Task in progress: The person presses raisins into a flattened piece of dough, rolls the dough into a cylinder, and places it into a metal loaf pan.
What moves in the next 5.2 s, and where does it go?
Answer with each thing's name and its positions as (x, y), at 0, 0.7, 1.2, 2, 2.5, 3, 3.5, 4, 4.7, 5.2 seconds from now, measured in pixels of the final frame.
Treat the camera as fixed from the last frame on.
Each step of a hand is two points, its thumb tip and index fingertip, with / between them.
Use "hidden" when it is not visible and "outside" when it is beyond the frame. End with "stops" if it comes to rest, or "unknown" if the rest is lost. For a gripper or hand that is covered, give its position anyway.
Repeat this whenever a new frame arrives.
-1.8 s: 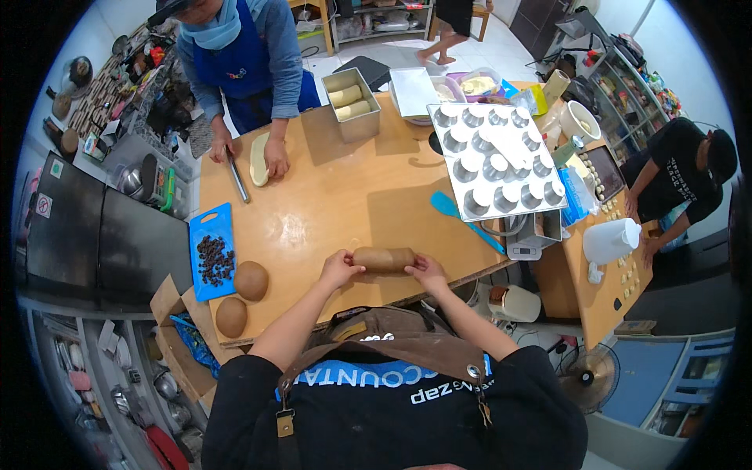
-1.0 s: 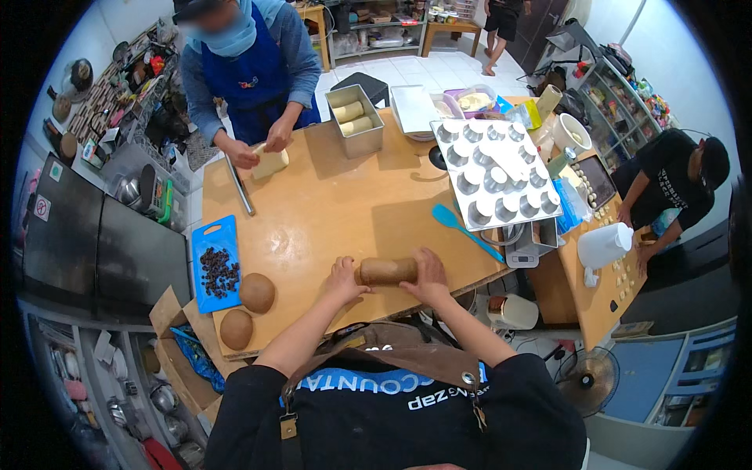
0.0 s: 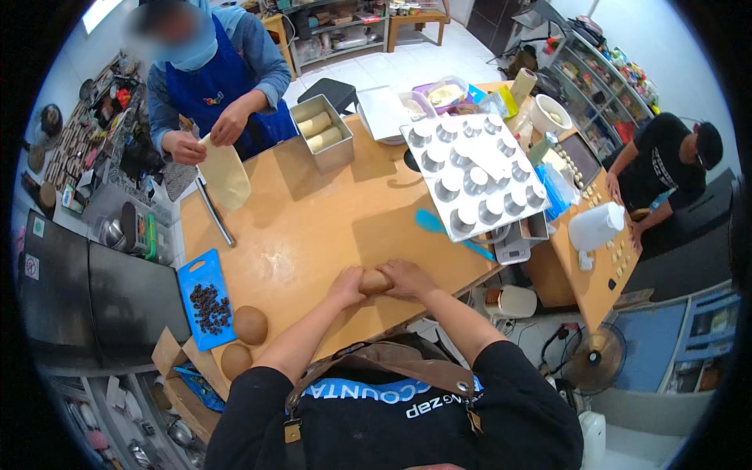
rolled brown dough log: (375, 281) (404, 234) (402, 234) (399, 215) stops
left hand: (364, 297)/(363, 271) (387, 242)/(401, 221) (392, 222)/(379, 211) (398, 200)/(393, 196) (399, 207)/(390, 191) (405, 208)/(396, 196) (414, 222)/(401, 198) (395, 198)/(374, 190) (397, 191)/(388, 181) (402, 194)/(393, 191)
right hand: (386, 293)/(380, 269) (397, 265)/(413, 227) (413, 280)/(410, 253) (404, 267)/(397, 249) (410, 275)/(408, 267) (399, 249)/(399, 245) (404, 258)/(409, 259) (412, 263)/(415, 262) (402, 258)/(405, 252) (400, 257)/(401, 251)

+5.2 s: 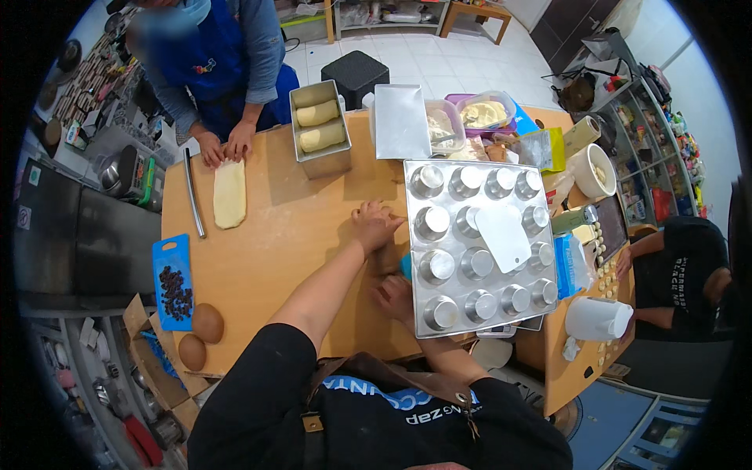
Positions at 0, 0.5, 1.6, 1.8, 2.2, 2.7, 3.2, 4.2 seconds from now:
round brown dough ball: (208, 323) (208, 323) (208, 323) (207, 335) (207, 337) (208, 343) (213, 362) (259, 429)
left hand: (396, 221)/(387, 213) (392, 214)/(378, 203) (234, 312)/(221, 290) (220, 303)/(209, 286) (222, 307)/(211, 294) (231, 320)/(216, 306) (253, 358)/(239, 336) (303, 400)/(298, 377)
right hand: (373, 295)/(377, 287) (378, 299)/(381, 289) (360, 342)/(370, 323) (346, 356)/(355, 337) (358, 379)/(365, 367) (348, 379)/(351, 368) (345, 377)/(347, 367) (331, 363)/(305, 358)

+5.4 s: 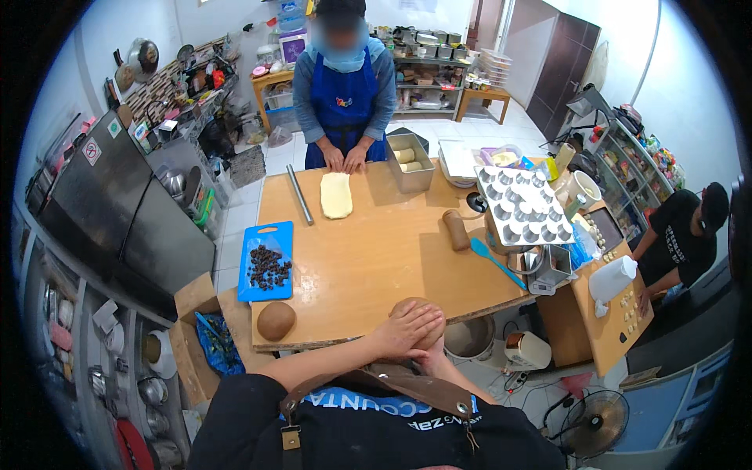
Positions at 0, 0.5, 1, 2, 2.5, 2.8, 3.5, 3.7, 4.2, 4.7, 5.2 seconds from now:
round brown dough ball: (417, 322) (481, 322) (610, 246) (401, 280) (400, 280) (403, 279) stops
left hand: (428, 355)/(440, 319) (385, 329)/(388, 303) (334, 353)/(333, 338) (294, 385)/(287, 377) (286, 409)/(279, 402) (288, 418)/(280, 411) (280, 414)/(273, 407) (279, 415)/(271, 409) (280, 420)/(272, 414) (288, 413)/(281, 408) (293, 413)/(287, 409)
right hand: (435, 314)/(412, 306) (504, 319)/(489, 304) (620, 270)/(638, 218) (386, 280)/(389, 256) (382, 264)/(386, 249) (390, 237)/(403, 213) (386, 272)/(390, 250) (384, 276)/(394, 251) (388, 280)/(402, 275) (392, 297)/(400, 287) (439, 259)/(430, 277)

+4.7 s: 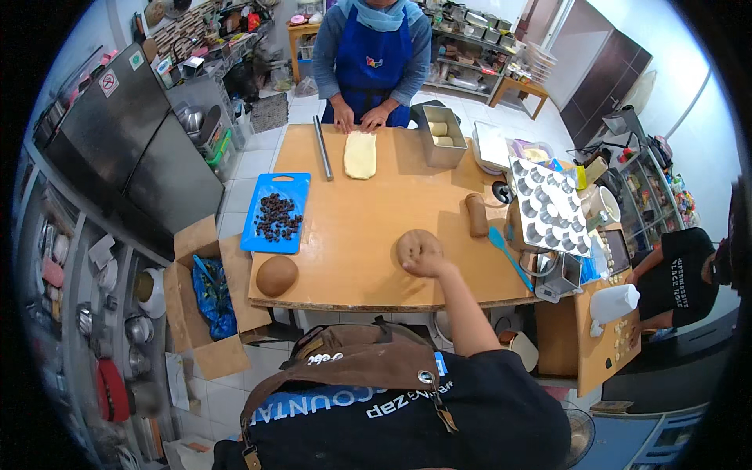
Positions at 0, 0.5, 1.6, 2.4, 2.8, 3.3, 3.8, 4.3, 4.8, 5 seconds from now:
left hand: (272, 371)/(266, 365) (277, 371)/(272, 367) (305, 367)/(301, 367) (332, 278)/(324, 257) (333, 263)/(327, 245) (334, 262)/(328, 244) (334, 263)/(328, 244) (340, 256)/(330, 224) (310, 266)/(297, 240) (298, 279)/(287, 258)
right hand: (402, 270)/(411, 261) (459, 242)/(447, 259) (408, 252)/(414, 230) (424, 293)/(439, 276) (423, 293)/(440, 275) (424, 293)/(439, 275) (423, 293)/(439, 276) (424, 293)/(439, 276) (415, 252)/(431, 232) (401, 255)/(406, 237)

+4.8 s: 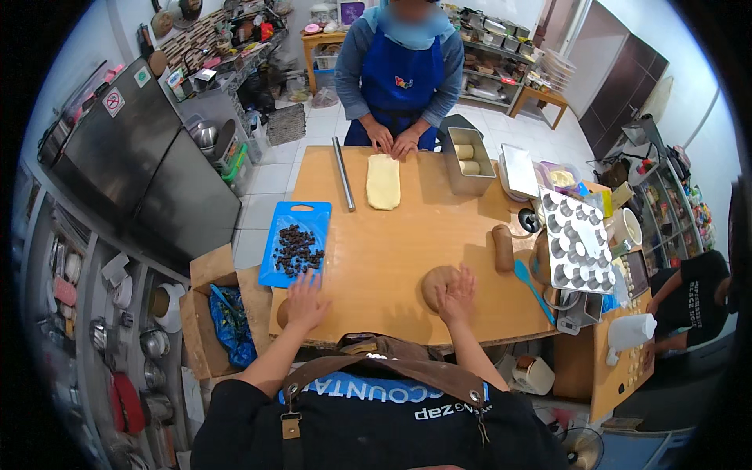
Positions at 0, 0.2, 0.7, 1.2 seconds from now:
left hand: (331, 302)/(318, 276) (319, 314)/(307, 293) stops
right hand: (438, 290)/(455, 270) (423, 291)/(428, 271) (433, 284)/(438, 264) (433, 282)/(446, 259)

